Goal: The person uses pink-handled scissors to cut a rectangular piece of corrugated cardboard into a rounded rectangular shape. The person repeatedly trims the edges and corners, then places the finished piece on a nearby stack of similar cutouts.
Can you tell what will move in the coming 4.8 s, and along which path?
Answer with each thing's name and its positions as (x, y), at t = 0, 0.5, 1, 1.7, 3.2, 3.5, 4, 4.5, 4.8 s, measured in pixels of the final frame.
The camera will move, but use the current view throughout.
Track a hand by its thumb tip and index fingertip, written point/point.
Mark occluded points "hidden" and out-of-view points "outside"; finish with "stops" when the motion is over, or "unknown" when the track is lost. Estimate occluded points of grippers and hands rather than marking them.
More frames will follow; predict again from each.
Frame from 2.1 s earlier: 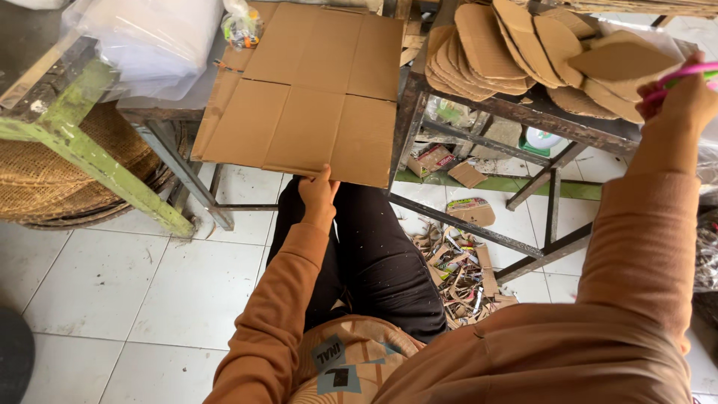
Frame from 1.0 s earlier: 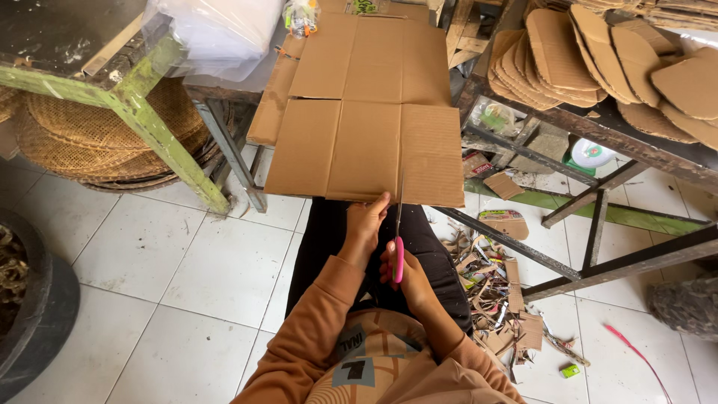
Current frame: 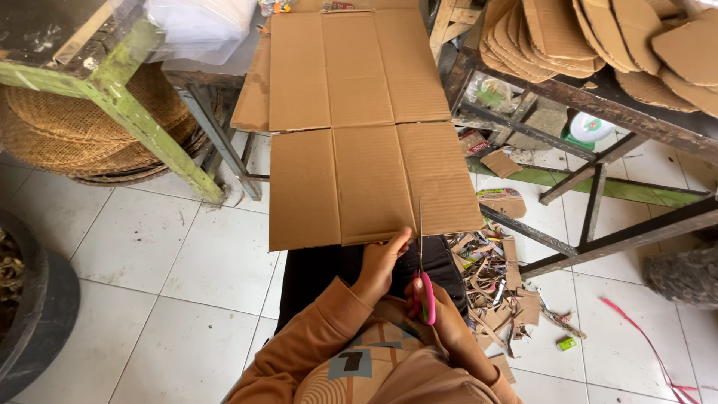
pink-handled scissors: (423, 274) (427, 278) (423, 280) (415, 273) (411, 246) (406, 244) (452, 310) (420, 262) (402, 240)
large creased cardboard sheet: (365, 127) (357, 131) (357, 128) (354, 132) (355, 135) (351, 136) stops
left hand: (406, 230)/(406, 232) (406, 232)/(408, 232) (402, 234)/(405, 234) (399, 242)/(402, 242) (396, 252)/(400, 259) (392, 248)/(394, 253) (381, 238)/(382, 244) stops
right hand: (418, 280)/(406, 294) (425, 283)/(414, 295) (416, 285)/(413, 305) (406, 275)/(404, 292) (402, 241)/(397, 264) (401, 241)/(393, 257) (466, 308)/(449, 336) (431, 248)/(417, 284) (416, 232)/(397, 268)

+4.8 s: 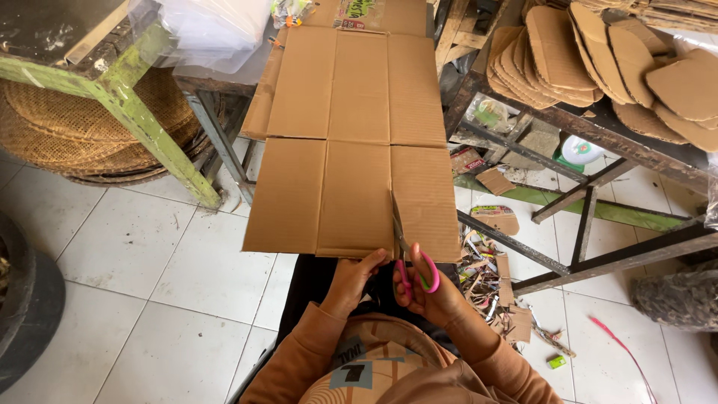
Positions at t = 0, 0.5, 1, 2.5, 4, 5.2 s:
pink-handled scissors: (406, 252) (428, 273) (475, 289) (413, 239) (405, 215) (389, 219)
large creased cardboard sheet: (358, 143) (355, 141) (353, 147) (364, 160) (357, 153) (348, 143)
left hand: (381, 251)/(385, 250) (371, 244)/(373, 240) (379, 254)/(383, 252) (400, 275)/(405, 275) (395, 269)/(398, 271) (306, 236)/(302, 222)
right hand: (421, 245)/(400, 280) (429, 291)/(435, 297) (492, 275)/(471, 323) (413, 230)/(400, 260) (400, 202)/(385, 228) (391, 214)/(375, 232)

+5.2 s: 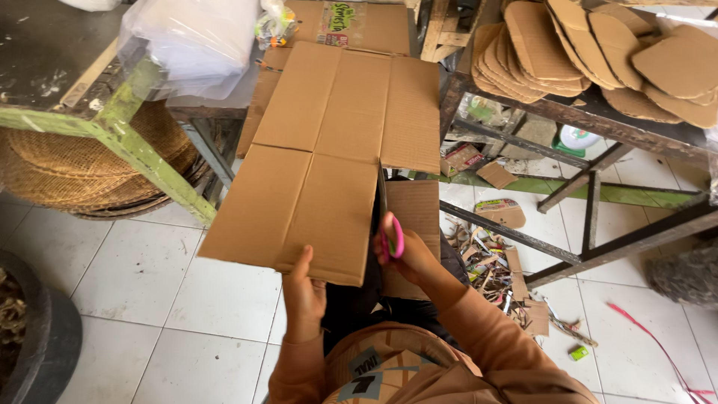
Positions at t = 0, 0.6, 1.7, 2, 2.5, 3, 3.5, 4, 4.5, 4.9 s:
pink-handled scissors: (388, 224) (380, 226) (361, 184) (365, 187) (360, 180) (354, 180) (346, 181) (332, 168) (320, 170) (335, 174)
large creased cardboard sheet: (340, 155) (295, 157) (288, 154) (286, 152) (307, 147) (304, 134) (302, 143) (303, 139) (299, 122) (311, 137)
left hand: (307, 250)/(303, 236) (214, 252)/(221, 239) (225, 251)/(232, 241) (232, 252)/(235, 238) (216, 247)/(204, 251) (202, 224)/(182, 228) (200, 225)/(180, 226) (219, 239)/(229, 242) (239, 238)/(251, 234) (228, 234)/(232, 235)
right hand: (389, 220)/(376, 239) (383, 218)/(391, 252) (355, 180)/(375, 202) (357, 186)/(377, 205) (351, 185)/(377, 200) (341, 181)/(370, 200) (339, 185)/(366, 199) (323, 176)/(356, 186) (309, 173)/(337, 188) (322, 179)/(349, 191)

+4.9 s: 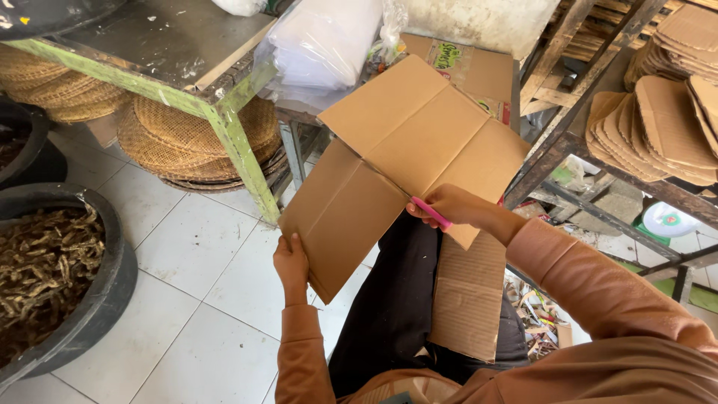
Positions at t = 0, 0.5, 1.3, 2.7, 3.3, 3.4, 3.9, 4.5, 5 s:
pink-handled scissors: (417, 204) (414, 198) (403, 189) (463, 357) (482, 353) (482, 354) (472, 348) (479, 342) (477, 339)
large creased cardboard sheet: (404, 163) (404, 157) (410, 155) (522, 125) stops
rectangular cardboard piece: hidden hidden hidden (442, 189) (485, 210) (486, 210) (466, 210) (481, 222) (478, 215)
left hand: (296, 233)/(298, 234) (292, 227)/(294, 223) (285, 221)/(279, 212) (440, 270)/(434, 266) (461, 296)/(457, 293) (458, 298)/(455, 292) (451, 297)/(452, 291) (456, 306)/(456, 297) (459, 309)/(457, 301)
right hand: (405, 206)/(426, 224) (405, 192)/(416, 217) (392, 187)/(413, 212) (464, 371)/(446, 365) (506, 376)/(451, 367) (505, 381)/(450, 367) (477, 373)/(450, 361) (479, 364)/(454, 340) (464, 353)/(463, 353)

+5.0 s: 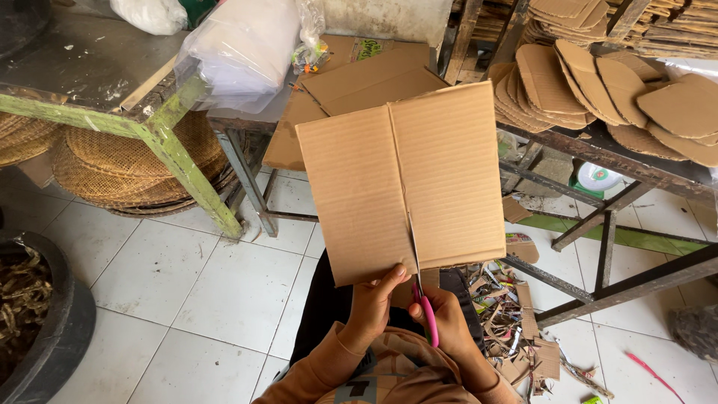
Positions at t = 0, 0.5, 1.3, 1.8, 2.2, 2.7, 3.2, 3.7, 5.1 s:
pink-handled scissors: (422, 294) (426, 282) (428, 271) (423, 271) (419, 315) (419, 312) (417, 317) (417, 310) (437, 285)
rectangular cardboard piece: (404, 183) (418, 188) (421, 189) (416, 190) (353, 136) (392, 192) (391, 196) (419, 210) (394, 242)
left hand: (400, 269)/(398, 263) (405, 273)/(404, 269) (407, 274)/(410, 270) (336, 208)/(348, 198) (286, 171)/(292, 167) (316, 172)/(313, 172) (307, 173)/(308, 174) (334, 182)/(332, 180) (350, 233)/(346, 245)
right hand: (409, 306)/(414, 310) (421, 292)/(413, 298) (414, 275)/(411, 271) (411, 279)/(419, 283) (412, 329)/(406, 322) (434, 318)/(408, 340) (441, 331)/(411, 355) (431, 325)/(405, 329) (438, 286)/(417, 279)

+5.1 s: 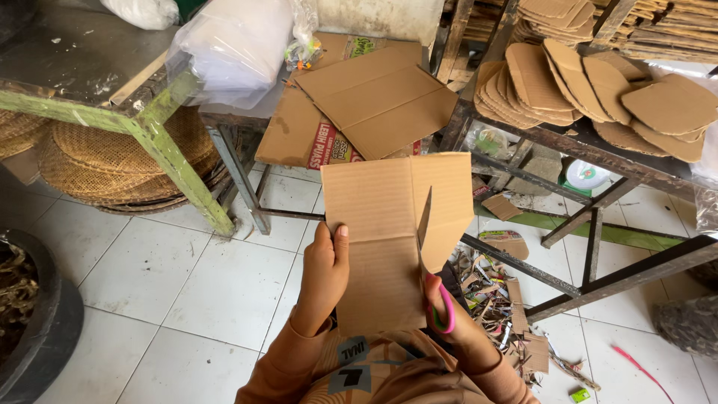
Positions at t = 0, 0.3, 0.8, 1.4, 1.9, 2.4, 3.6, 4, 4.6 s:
pink-handled scissors: (430, 278) (416, 282) (392, 276) (391, 262) (399, 250) (396, 233) (485, 292) (489, 290) (499, 295)
rectangular cardboard piece: (387, 236) (387, 240) (361, 255) (364, 251) (359, 252) (344, 244) (442, 259) (442, 258) (432, 236)
left hand: (344, 228)/(339, 239) (339, 229)/(331, 246) (329, 233)/(325, 244) (335, 232)/(329, 241) (338, 233)/(330, 242) (320, 224)/(318, 232) (413, 230)/(409, 236) (416, 230)/(409, 235) (433, 207)/(421, 203)
right hand: (430, 279)/(410, 273) (407, 286)/(408, 298) (387, 268)/(386, 296) (379, 258)/(392, 290) (393, 243)/(384, 265) (397, 233)/(383, 249) (473, 300)/(465, 293) (481, 305)/(469, 302) (495, 318)/(481, 308)

